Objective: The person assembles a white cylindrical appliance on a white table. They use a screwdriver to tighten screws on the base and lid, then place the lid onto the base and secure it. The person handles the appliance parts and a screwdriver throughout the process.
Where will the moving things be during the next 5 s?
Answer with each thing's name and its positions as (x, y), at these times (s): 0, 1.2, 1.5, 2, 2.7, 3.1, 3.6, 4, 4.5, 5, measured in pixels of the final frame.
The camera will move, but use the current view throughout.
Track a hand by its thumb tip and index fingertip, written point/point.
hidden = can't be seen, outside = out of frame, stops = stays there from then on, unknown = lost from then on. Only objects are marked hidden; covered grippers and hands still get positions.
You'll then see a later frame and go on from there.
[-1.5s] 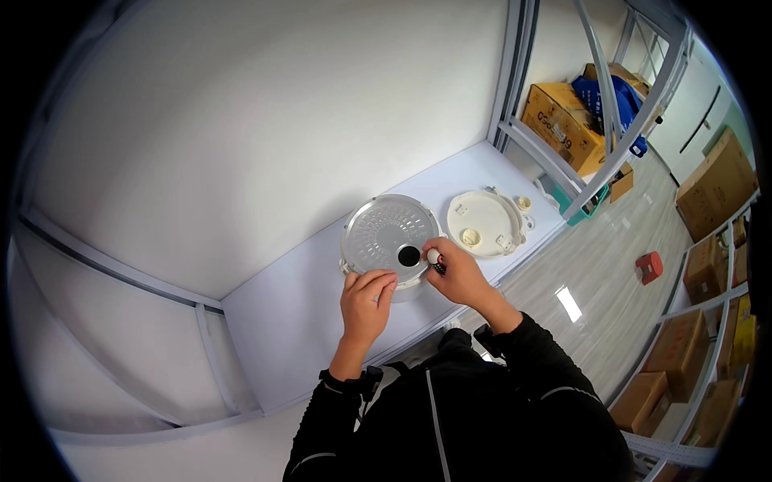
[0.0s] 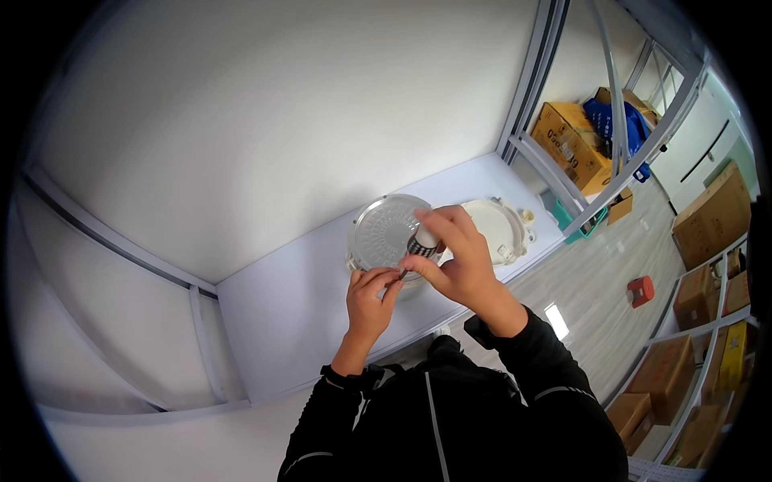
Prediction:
red and white screwdriver: (421, 245) (402, 250) (401, 255) (393, 260) (403, 258) (397, 259) stops
right hand: (407, 259)/(417, 212) (395, 262)/(391, 221) (400, 264)/(388, 225) (381, 276)/(375, 231) (388, 268)/(383, 227) (385, 275)/(374, 235) (392, 269)/(384, 225) (396, 266)/(386, 219) (387, 267)/(385, 222) (383, 274)/(388, 224)

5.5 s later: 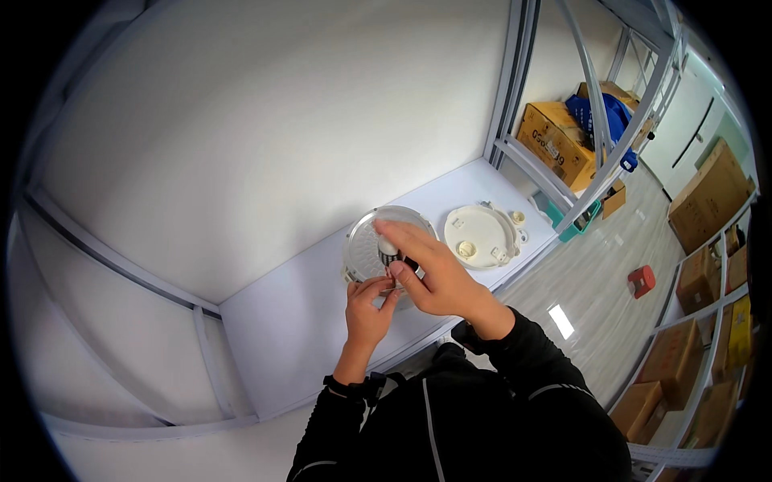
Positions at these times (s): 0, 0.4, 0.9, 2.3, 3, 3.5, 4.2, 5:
red and white screwdriver: (388, 257) (389, 266) (390, 265) (381, 280) (472, 263) (590, 256) (515, 243) (523, 237)
round white appliance lid: (479, 236) (479, 236) (479, 236) (479, 236) (479, 236) (479, 236) (470, 250) (469, 253)
left hand: (397, 292)/(392, 283) (397, 292)/(392, 282) (395, 291)/(389, 282) (397, 294)/(392, 279) (404, 288)/(399, 275) (501, 275)/(500, 259) (490, 293)/(487, 286) (475, 295)/(483, 276)
right hand: (376, 276)/(375, 231) (377, 282)/(375, 238) (370, 282)/(369, 234) (372, 292)/(353, 249) (454, 263)/(458, 252) (578, 254)/(579, 253) (509, 250)/(512, 237) (500, 235)/(502, 222)

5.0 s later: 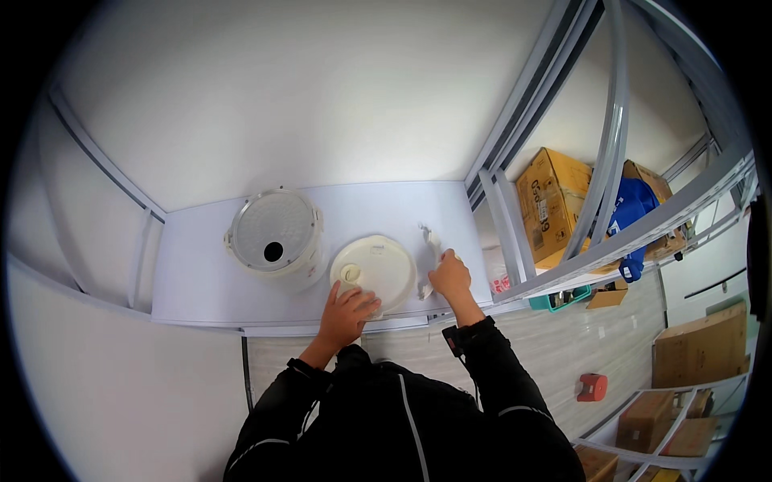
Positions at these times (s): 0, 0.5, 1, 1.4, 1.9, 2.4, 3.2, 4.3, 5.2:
red and white screwdriver: (446, 286) (450, 285) (461, 271) (457, 270) (443, 265) (443, 298) (450, 292) (465, 283) (463, 295)
round white appliance lid: (373, 272) (372, 239) (389, 227) (400, 235) (400, 239) (396, 240) (397, 244) (401, 244) (420, 249)
curved white plastic handle: (434, 254) (436, 244) (462, 255) (459, 257) (448, 255) (445, 266) (457, 272) (470, 273) (469, 274)
left hand: (361, 315)/(378, 301) (348, 271)/(348, 258) (368, 267)/(364, 248) (384, 279)/(383, 271) (389, 288)/(388, 278) (373, 292)/(374, 270) (375, 300)/(378, 283) (378, 306)/(384, 286) (403, 313)/(404, 294)
right hand: (432, 271)/(444, 259) (439, 253)/(441, 248) (454, 273)/(459, 263) (449, 272)/(456, 262) (432, 269)/(445, 252) (427, 267)/(448, 225) (440, 271)/(460, 224) (451, 270)/(470, 220) (455, 263)/(476, 225)

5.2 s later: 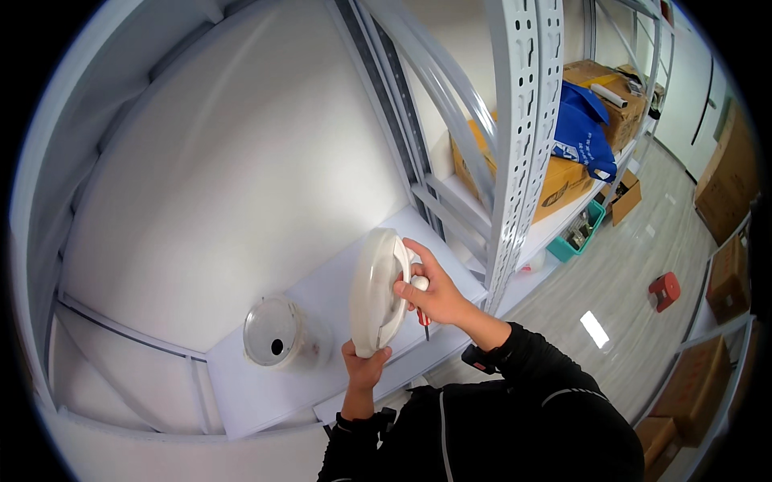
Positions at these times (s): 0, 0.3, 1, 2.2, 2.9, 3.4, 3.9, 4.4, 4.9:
red and white screwdriver: (423, 307) (417, 313) (440, 296) (452, 309) (414, 341) (404, 343) (444, 297) (479, 299) (502, 313)
round white appliance lid: (375, 290) (377, 288) (356, 298) (387, 305) (378, 319) (374, 315) stops
curved white plastic handle: (402, 292) (401, 288) (370, 314) (387, 312) hidden hidden hidden hidden hidden
left hand: (388, 347)/(380, 332) (395, 342)/(383, 323) (330, 349)/(323, 320) (348, 321)/(348, 312) (357, 336)/(362, 333) (366, 342)/(345, 329) (365, 338)/(344, 322) (430, 316)/(431, 307) (434, 305)/(435, 306)
right hand: (396, 288)/(403, 244) (395, 278)/(410, 247) (413, 273)/(407, 256) (425, 295)/(422, 282) (403, 343)/(396, 337) (405, 346)/(392, 339) (438, 302)/(428, 286) (473, 303)/(470, 297) (495, 319)/(492, 311)

